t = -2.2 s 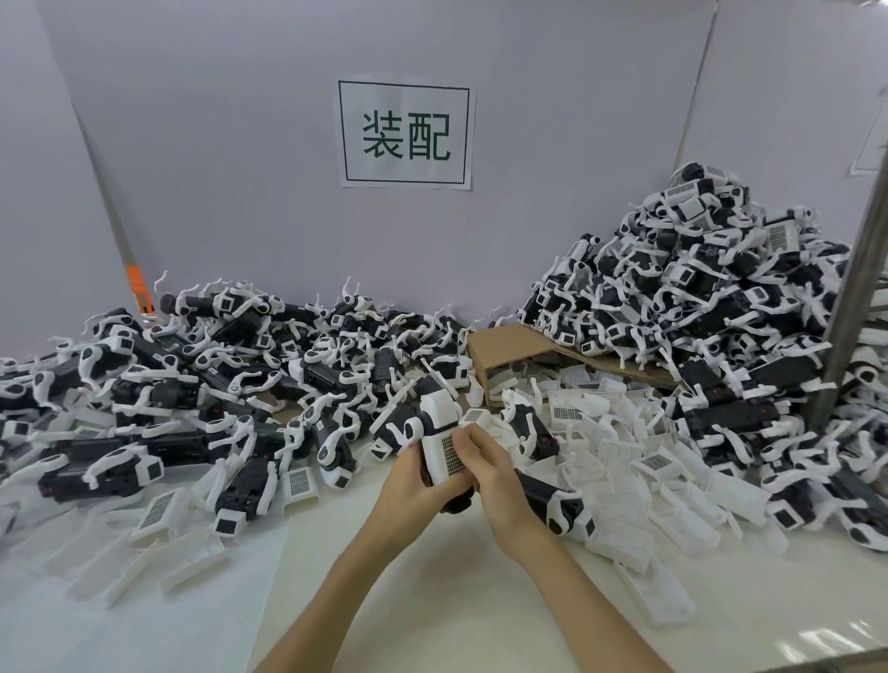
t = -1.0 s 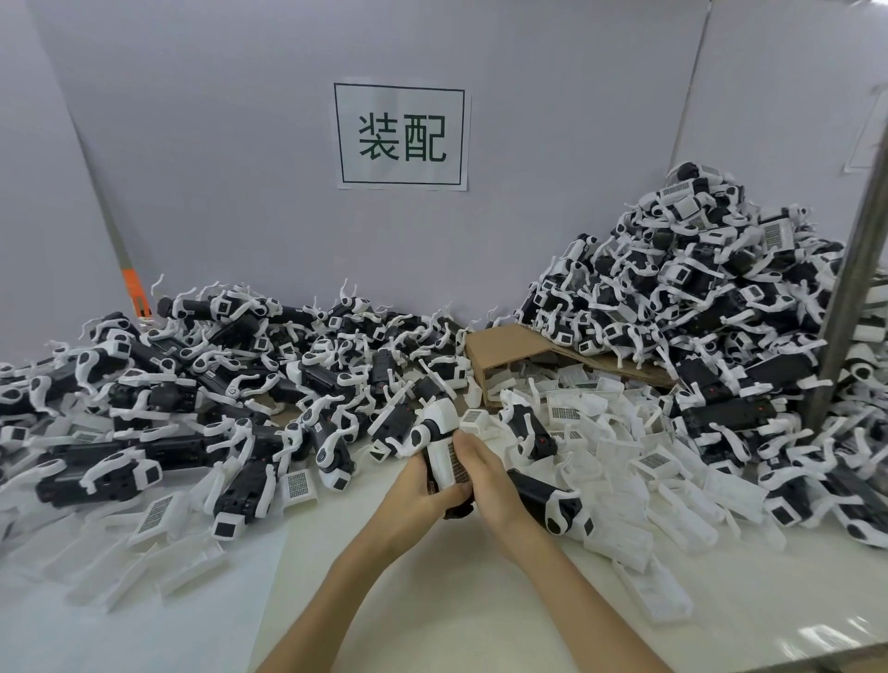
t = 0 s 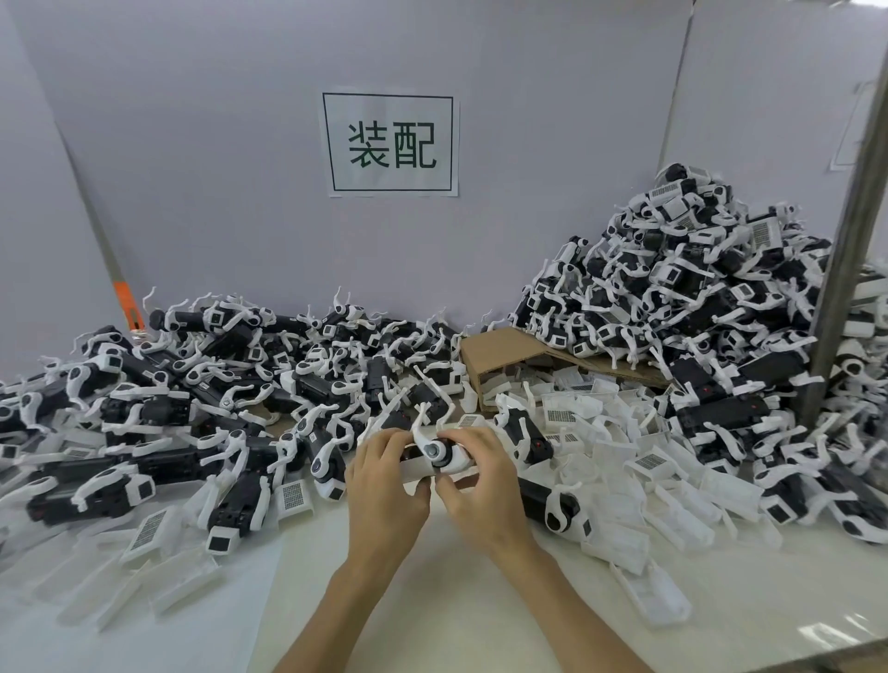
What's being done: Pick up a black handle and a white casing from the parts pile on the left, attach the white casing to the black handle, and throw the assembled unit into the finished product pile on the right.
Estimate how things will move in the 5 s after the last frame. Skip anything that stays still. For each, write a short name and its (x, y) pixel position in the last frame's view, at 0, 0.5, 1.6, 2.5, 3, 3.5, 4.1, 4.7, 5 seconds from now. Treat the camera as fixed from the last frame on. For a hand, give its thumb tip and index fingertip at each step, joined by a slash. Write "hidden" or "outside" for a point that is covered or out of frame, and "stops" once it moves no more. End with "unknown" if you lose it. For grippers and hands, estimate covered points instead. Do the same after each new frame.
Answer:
black handle with white legs and casing: (427, 455) (430, 426) (532, 231) hidden hidden hidden hidden hidden hidden
black handle with white legs: (327, 459) (327, 459) (364, 463) (381, 432) (430, 440) (435, 435) (409, 441) (402, 434) (335, 425)
left hand: (423, 482)/(418, 446) (388, 446)/(367, 415) (367, 472)/(350, 448) (394, 432)/(372, 437) (399, 441)/(392, 424) (429, 441)/(409, 418) (384, 432)/(374, 407) (416, 455)/(395, 440) (352, 427)/(349, 440)
right hand: (441, 474)/(434, 433) (464, 422)/(465, 426) (569, 263)/(545, 269) (421, 447)/(413, 428) (436, 433)/(467, 416) (479, 407)/(469, 433) (418, 448)/(439, 415) (441, 434)/(440, 409) (391, 519)/(373, 494)

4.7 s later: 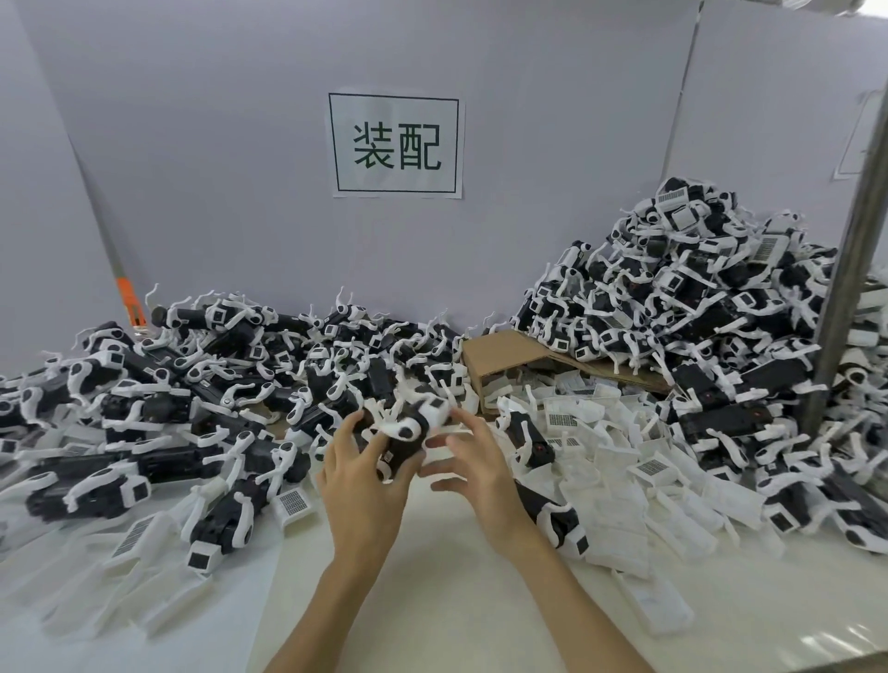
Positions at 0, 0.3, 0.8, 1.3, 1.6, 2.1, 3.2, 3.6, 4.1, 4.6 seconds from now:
black handle with white legs: (405, 436) (338, 425) (304, 428) (358, 430) (402, 438) (421, 450) (416, 453) (423, 457) (425, 459) (411, 444)
white casing with barcode: (293, 506) (293, 506) (362, 468) (429, 430) (449, 434) (434, 438) (431, 444) (441, 442) (429, 451) (407, 436)
left hand: (417, 456)/(397, 441) (355, 427)/(351, 440) (325, 425)/(308, 428) (353, 428)/(359, 419) (403, 441)/(418, 443) (428, 452)/(441, 448) (403, 451)/(426, 451) (412, 454)/(432, 472) (424, 447)/(440, 462) (421, 439)/(424, 440)
right hand: (444, 437)/(442, 411) (391, 521)/(373, 496) (296, 530)/(302, 483) (442, 428)/(437, 419) (455, 425)/(456, 414) (432, 441)/(441, 424) (445, 466)/(419, 424) (467, 453)/(432, 436) (442, 449)/(441, 416) (421, 439)/(417, 436)

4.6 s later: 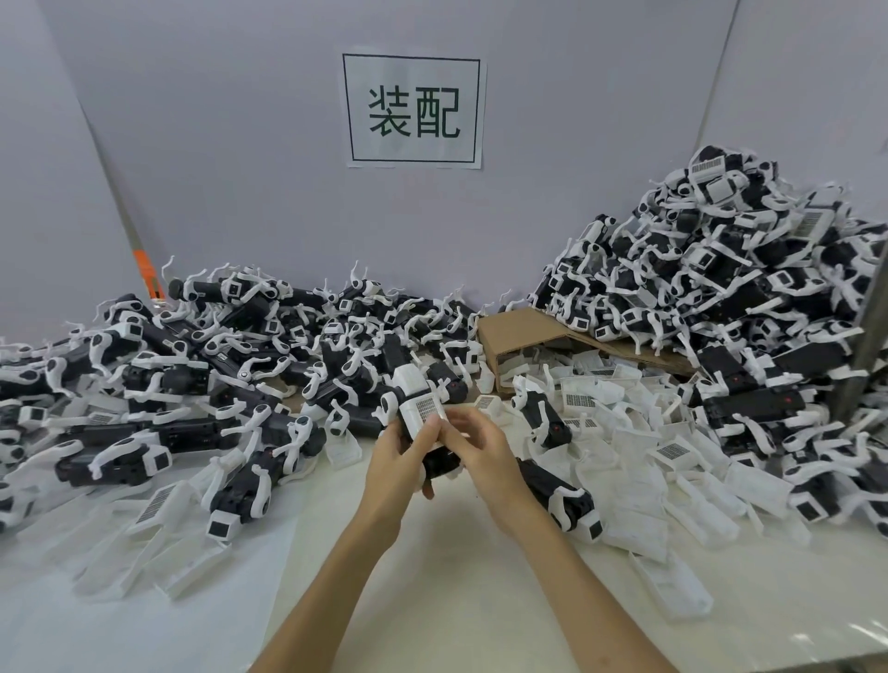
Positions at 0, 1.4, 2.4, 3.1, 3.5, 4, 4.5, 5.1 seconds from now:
black handle with white legs: (426, 422) (446, 430) (443, 427) (433, 423) (439, 427) (439, 421) (402, 423) (424, 423)
white casing with barcode: (423, 415) (445, 433) (445, 431) (439, 430) (446, 434) (446, 436) (450, 426) (450, 421)
left hand: (437, 418)/(439, 418) (465, 448)/(456, 423) (460, 463)/(454, 421) (447, 457)/(432, 437) (436, 465)/(429, 448) (437, 460)/(425, 451) (420, 446)/(406, 435) (434, 415)/(444, 415)
right hand: (437, 418)/(433, 414) (434, 423)/(426, 419) (434, 437)/(424, 423) (427, 430)/(444, 413) (428, 447)/(435, 442) (426, 440)/(443, 451) (434, 438)/(442, 403) (433, 427)/(450, 407)

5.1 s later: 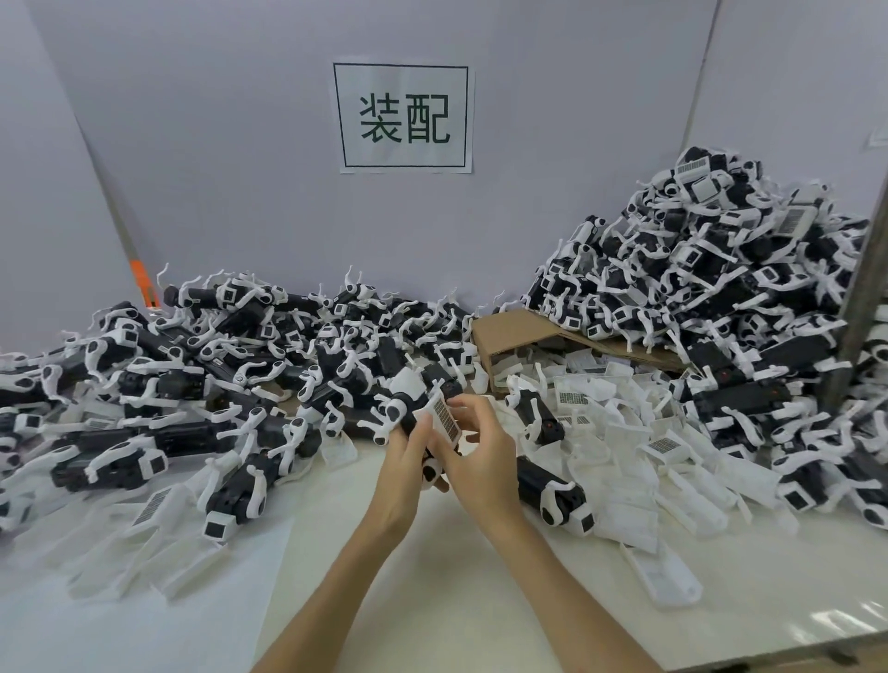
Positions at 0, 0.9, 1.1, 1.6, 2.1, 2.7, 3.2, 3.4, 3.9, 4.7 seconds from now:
white casing with barcode: (443, 418) (404, 417) (403, 417) (417, 418) (414, 420) (411, 423) (401, 417) (403, 420) (420, 430) (419, 427)
left hand: (426, 412)/(437, 412) (423, 412)/(418, 417) (418, 414)/(419, 427) (426, 412)/(435, 415) (435, 414)/(438, 416) (431, 430)/(434, 427) (432, 419)/(439, 430) (429, 430)/(434, 427) (441, 443)/(439, 434) (422, 412)/(436, 423)
right hand: (425, 424)/(442, 404) (421, 420)/(420, 402) (422, 422)/(418, 400) (426, 420)/(421, 413) (420, 423)/(413, 412) (418, 432)/(406, 417) (412, 446)/(405, 421) (413, 442)/(407, 418) (418, 460)/(426, 421) (425, 430)/(426, 410)

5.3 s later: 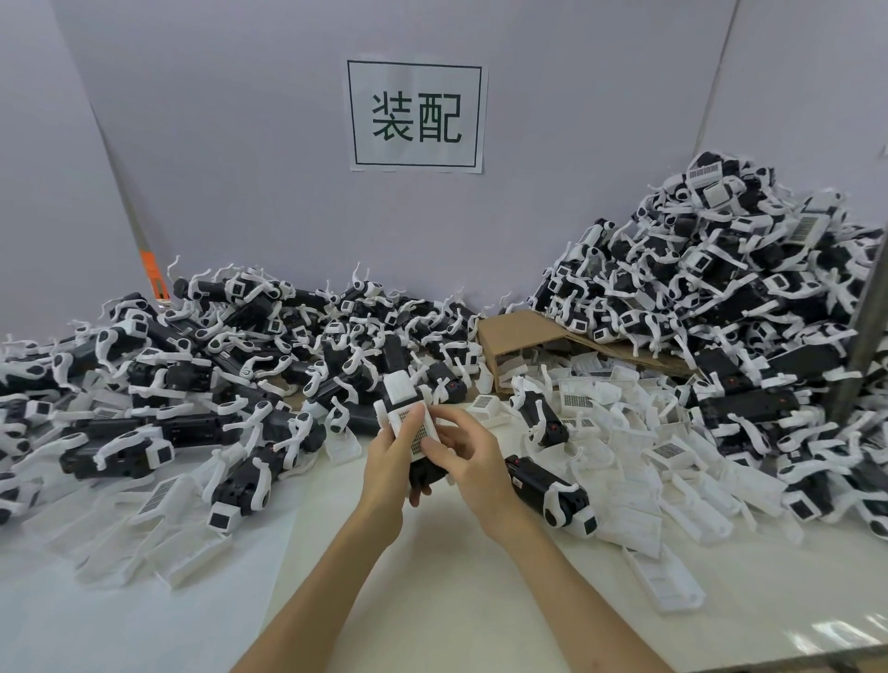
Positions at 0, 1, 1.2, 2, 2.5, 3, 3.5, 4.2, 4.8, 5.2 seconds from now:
black handle with white legs: (413, 430) (443, 436) (445, 442) (453, 431) (459, 437) (435, 454) (682, 17) hidden hidden hidden
white casing with barcode: (413, 427) (443, 440) (447, 446) (445, 444) (454, 449) (432, 451) (683, 3) hidden hidden hidden
black handle with white legs: (447, 382) (447, 382) (447, 382) (447, 382) (447, 382) (447, 382) (447, 382) (403, 411) (414, 384) (433, 420)
left hand: (423, 406)/(437, 425) (469, 457)/(454, 437) (467, 464)/(456, 442) (454, 452)/(438, 439) (466, 451)/(448, 431) (382, 411)/(394, 414) (368, 413)/(389, 423) (373, 416)/(394, 427) (379, 412)/(380, 402) (421, 403)/(447, 432)
right hand: (423, 431)/(420, 411) (455, 406)/(432, 414) (446, 411)/(427, 408) (444, 410)/(455, 405) (456, 401)/(464, 414) (456, 423)/(454, 422) (648, 117)/(664, 138) (395, 432)/(394, 381) (431, 357)/(430, 350) (450, 376)/(441, 363)

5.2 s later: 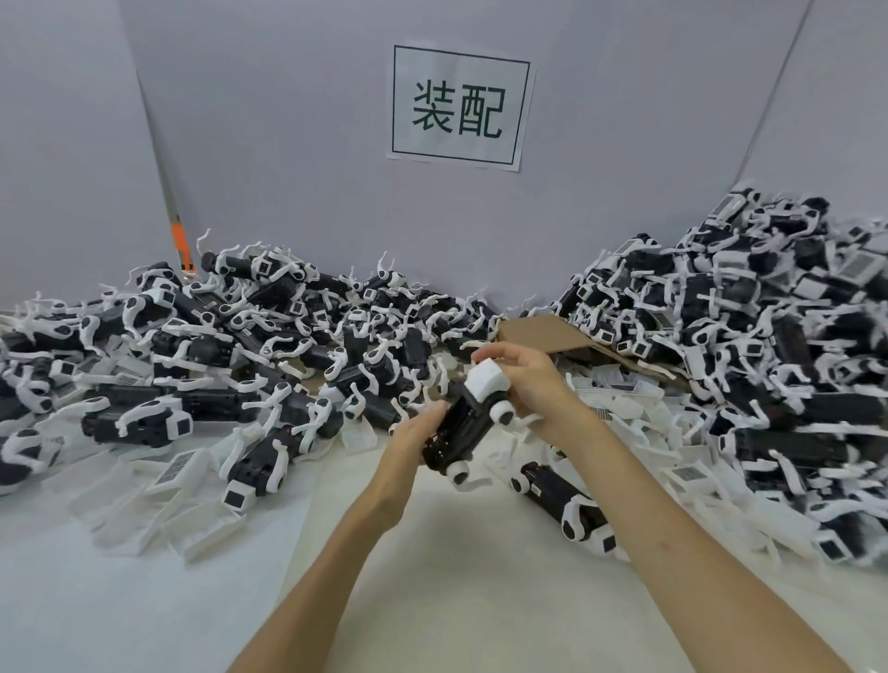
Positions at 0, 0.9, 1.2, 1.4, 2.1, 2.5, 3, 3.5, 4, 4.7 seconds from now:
black handle with white legs: (465, 420) (455, 418) (425, 424) (416, 425) (437, 437) (449, 438) (462, 440) (461, 442) (437, 439) (454, 442)
white casing with barcode: hidden hidden (480, 399) (495, 362) (486, 431) (477, 426) (471, 426) (466, 426) (437, 433) (450, 432)
left hand: (447, 401)/(470, 433) (449, 405)/(487, 422) (449, 409)/(471, 412) (449, 417)/(449, 411) (451, 425)/(459, 433) (430, 400)/(472, 414) (443, 397)/(483, 413) (447, 399)/(488, 420) (464, 420)/(460, 420) (463, 396)/(465, 425)
right hand: (477, 377)/(470, 362) (492, 490)/(484, 456) (491, 400)/(481, 400) (508, 368)/(494, 350) (476, 422)/(477, 418) (469, 420)/(462, 419) (465, 422)/(461, 421) (456, 426)/(459, 423) (450, 431)/(443, 423) (457, 426)/(445, 433)

